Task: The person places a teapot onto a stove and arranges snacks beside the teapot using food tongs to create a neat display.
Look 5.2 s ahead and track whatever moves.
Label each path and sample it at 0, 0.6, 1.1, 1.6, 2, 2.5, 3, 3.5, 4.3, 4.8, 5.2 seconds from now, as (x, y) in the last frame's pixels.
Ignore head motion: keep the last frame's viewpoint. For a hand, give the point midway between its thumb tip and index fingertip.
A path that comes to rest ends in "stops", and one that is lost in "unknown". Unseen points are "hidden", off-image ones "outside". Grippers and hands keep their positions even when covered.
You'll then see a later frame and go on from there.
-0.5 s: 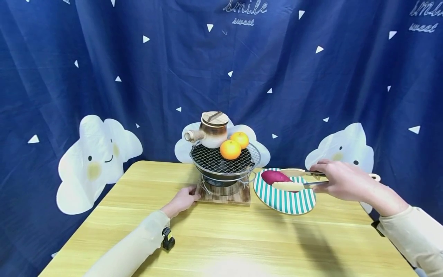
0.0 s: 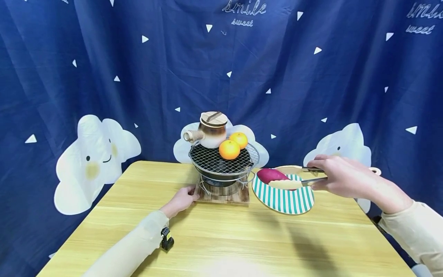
purple sweet potato: (272, 176) (264, 172) (250, 167) (237, 161) (227, 157) (217, 155) (210, 154) (207, 153) stops
metal food tongs with cream tips: (313, 175) (305, 170) (290, 164) (275, 158) (262, 154) (249, 152) (241, 152) (237, 150) (235, 150) stops
right hand: (309, 180) (301, 174) (287, 168) (272, 160) (260, 156) (246, 154) (238, 152) (233, 152) stops

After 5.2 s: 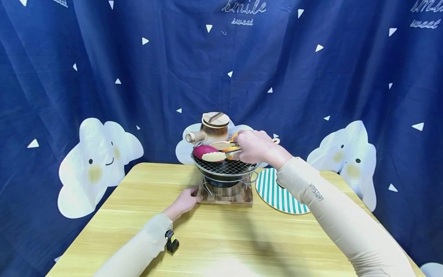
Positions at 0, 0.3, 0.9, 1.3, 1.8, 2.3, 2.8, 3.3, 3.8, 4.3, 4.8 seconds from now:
metal food tongs with cream tips: (235, 149) (235, 150) (235, 149) (239, 148) (248, 148) (260, 149) (276, 152) (288, 157) (299, 164) (307, 171) (313, 177)
right hand: (233, 154) (233, 155) (233, 152) (237, 151) (245, 150) (257, 150) (273, 153) (285, 159) (297, 165) (304, 171) (311, 177)

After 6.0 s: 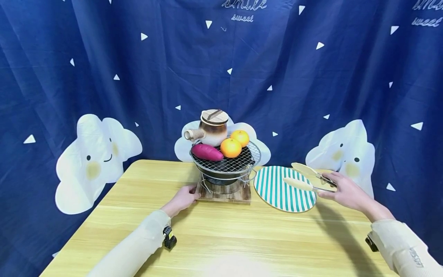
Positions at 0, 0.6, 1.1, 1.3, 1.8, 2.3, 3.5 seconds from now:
metal food tongs with cream tips: (322, 183) (324, 188) (326, 192) (326, 193) (325, 195) (323, 196) (320, 195)
right hand: (320, 184) (322, 190) (325, 194) (325, 195) (324, 197) (322, 198) (319, 197)

